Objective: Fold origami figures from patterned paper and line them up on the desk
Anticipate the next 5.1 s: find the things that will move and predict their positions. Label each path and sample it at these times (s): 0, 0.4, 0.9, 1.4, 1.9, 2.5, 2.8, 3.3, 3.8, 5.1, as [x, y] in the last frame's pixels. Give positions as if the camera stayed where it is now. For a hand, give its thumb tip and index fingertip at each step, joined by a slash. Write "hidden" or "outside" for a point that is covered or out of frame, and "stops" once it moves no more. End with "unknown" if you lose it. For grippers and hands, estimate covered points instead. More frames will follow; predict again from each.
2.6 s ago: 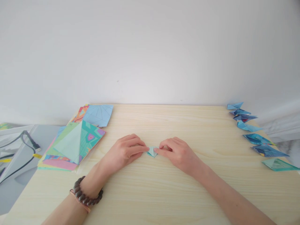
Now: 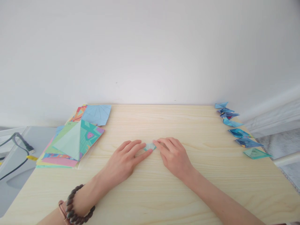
mint green origami boat: [150, 147] [150, 147] [151, 147] [150, 146] [149, 139] [148, 143] [150, 144] [151, 144] stops
left hand: [135, 157]/[152, 152] [132, 159]/[152, 152] [131, 159]/[151, 152] [140, 153]/[150, 144] [144, 145]/[141, 127] [147, 137]/[146, 139] [148, 139]/[149, 140] [151, 141]/[153, 139] [151, 144]/[151, 145] [150, 145]/[152, 146]
right hand: [162, 148]/[154, 143] [162, 147]/[153, 144] [164, 147]/[156, 143] [154, 149]/[152, 142] [155, 144]/[154, 138] [155, 148]/[152, 145] [155, 144]/[152, 145] [154, 150]/[152, 144] [153, 153]/[155, 145] [157, 146]/[159, 145]

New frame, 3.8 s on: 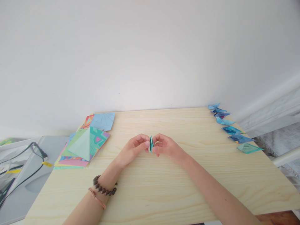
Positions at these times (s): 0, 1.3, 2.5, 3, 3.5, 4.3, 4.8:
mint green origami boat: [151, 144] [152, 143] [148, 140] [149, 141] [150, 140] stops
left hand: [150, 143]/[150, 144] [149, 144]/[151, 145] [149, 141]/[143, 136] [152, 145]/[150, 141] [153, 146]/[150, 137] [152, 143]/[152, 140] [148, 140]/[149, 138]
right hand: [152, 150]/[154, 144] [155, 145]/[157, 144] [153, 142]/[157, 139] [153, 143]/[154, 138] [154, 141]/[155, 140] [156, 138]/[156, 136] [154, 141]/[153, 141]

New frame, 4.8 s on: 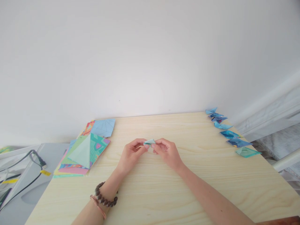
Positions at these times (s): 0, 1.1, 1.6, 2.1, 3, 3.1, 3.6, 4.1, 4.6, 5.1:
mint green origami boat: [150, 144] [151, 145] [151, 148] [151, 147] [151, 140] [151, 141] [150, 139] [149, 137] [152, 141] [150, 141]
left hand: [148, 146]/[149, 143] [148, 148]/[149, 145] [151, 154]/[150, 151] [152, 152]/[150, 151] [154, 139]/[154, 143] [153, 139]/[153, 143] [150, 138]/[151, 138] [150, 138]/[149, 136] [151, 141]/[148, 140] [148, 143]/[149, 141]
right hand: [153, 147]/[152, 146] [154, 146]/[153, 144] [155, 146]/[154, 149] [157, 143]/[155, 146] [153, 136]/[153, 139] [153, 136]/[154, 139] [153, 133]/[153, 137] [153, 134]/[152, 137] [153, 138]/[153, 141] [151, 143]/[152, 143]

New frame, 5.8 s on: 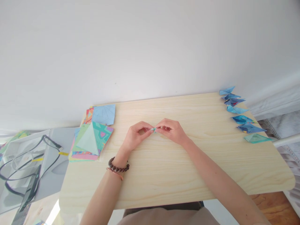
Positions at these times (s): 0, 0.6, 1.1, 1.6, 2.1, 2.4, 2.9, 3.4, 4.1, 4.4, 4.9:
mint green origami boat: [154, 130] [154, 129] [154, 125] [152, 122] [152, 124] [150, 121] [149, 124] [152, 126] stops
left hand: [153, 132]/[154, 130] [152, 130]/[154, 129] [148, 126]/[149, 124] [143, 121]/[142, 121] [145, 123]/[143, 123] [140, 120]/[139, 120] [150, 129]/[147, 120] [151, 129]/[147, 125] [151, 130]/[150, 126] stops
right hand: [157, 131]/[156, 129] [158, 130]/[157, 129] [161, 125]/[160, 123] [163, 122]/[163, 121] [161, 126]/[159, 119] [162, 123]/[162, 121] [163, 124]/[160, 124] [157, 132]/[158, 126] [157, 130]/[158, 128] [157, 130]/[157, 123] [156, 131]/[155, 128]

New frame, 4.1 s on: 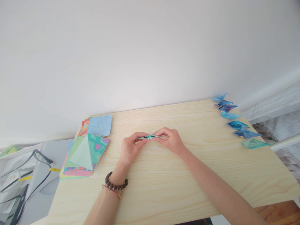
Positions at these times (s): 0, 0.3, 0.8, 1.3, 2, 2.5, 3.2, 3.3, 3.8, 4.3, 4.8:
mint green origami boat: [150, 137] [150, 137] [150, 137] [151, 138] [151, 141] stops
left hand: [149, 140]/[147, 136] [148, 140]/[147, 137] [149, 140]/[148, 136] [149, 141]/[149, 137] [150, 144]/[151, 144] [149, 146]/[148, 147] [149, 147]/[141, 153] [150, 147]/[140, 153] [152, 151]/[150, 151] [151, 147]/[150, 147] [147, 147]/[147, 147]
right hand: [155, 140]/[156, 137] [154, 140]/[154, 132] [153, 140]/[152, 137] [153, 140]/[152, 139] [153, 144]/[156, 144] [155, 145]/[156, 144] [155, 146]/[165, 146] [156, 146]/[165, 147] [158, 149]/[162, 151] [155, 148]/[156, 148] [160, 147]/[159, 146]

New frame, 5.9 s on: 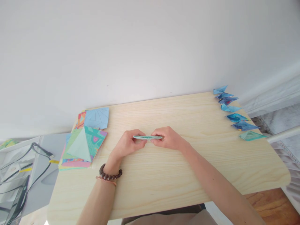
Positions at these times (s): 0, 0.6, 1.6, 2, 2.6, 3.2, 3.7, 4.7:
mint green origami boat: [148, 137] [155, 134] [148, 129] [148, 131] [148, 132] stops
left hand: [145, 141]/[146, 140] [139, 137]/[139, 137] [141, 130]/[143, 128] [145, 135]/[143, 128] [143, 134]/[146, 132] [143, 133]/[145, 132] [142, 133]/[143, 135] [144, 139]/[144, 132]
right hand: [154, 141]/[154, 141] [161, 138]/[161, 138] [158, 130]/[152, 126] [156, 133]/[152, 125] [154, 135]/[152, 129] [151, 131]/[149, 130] [152, 129]/[151, 132] [149, 133]/[150, 132]

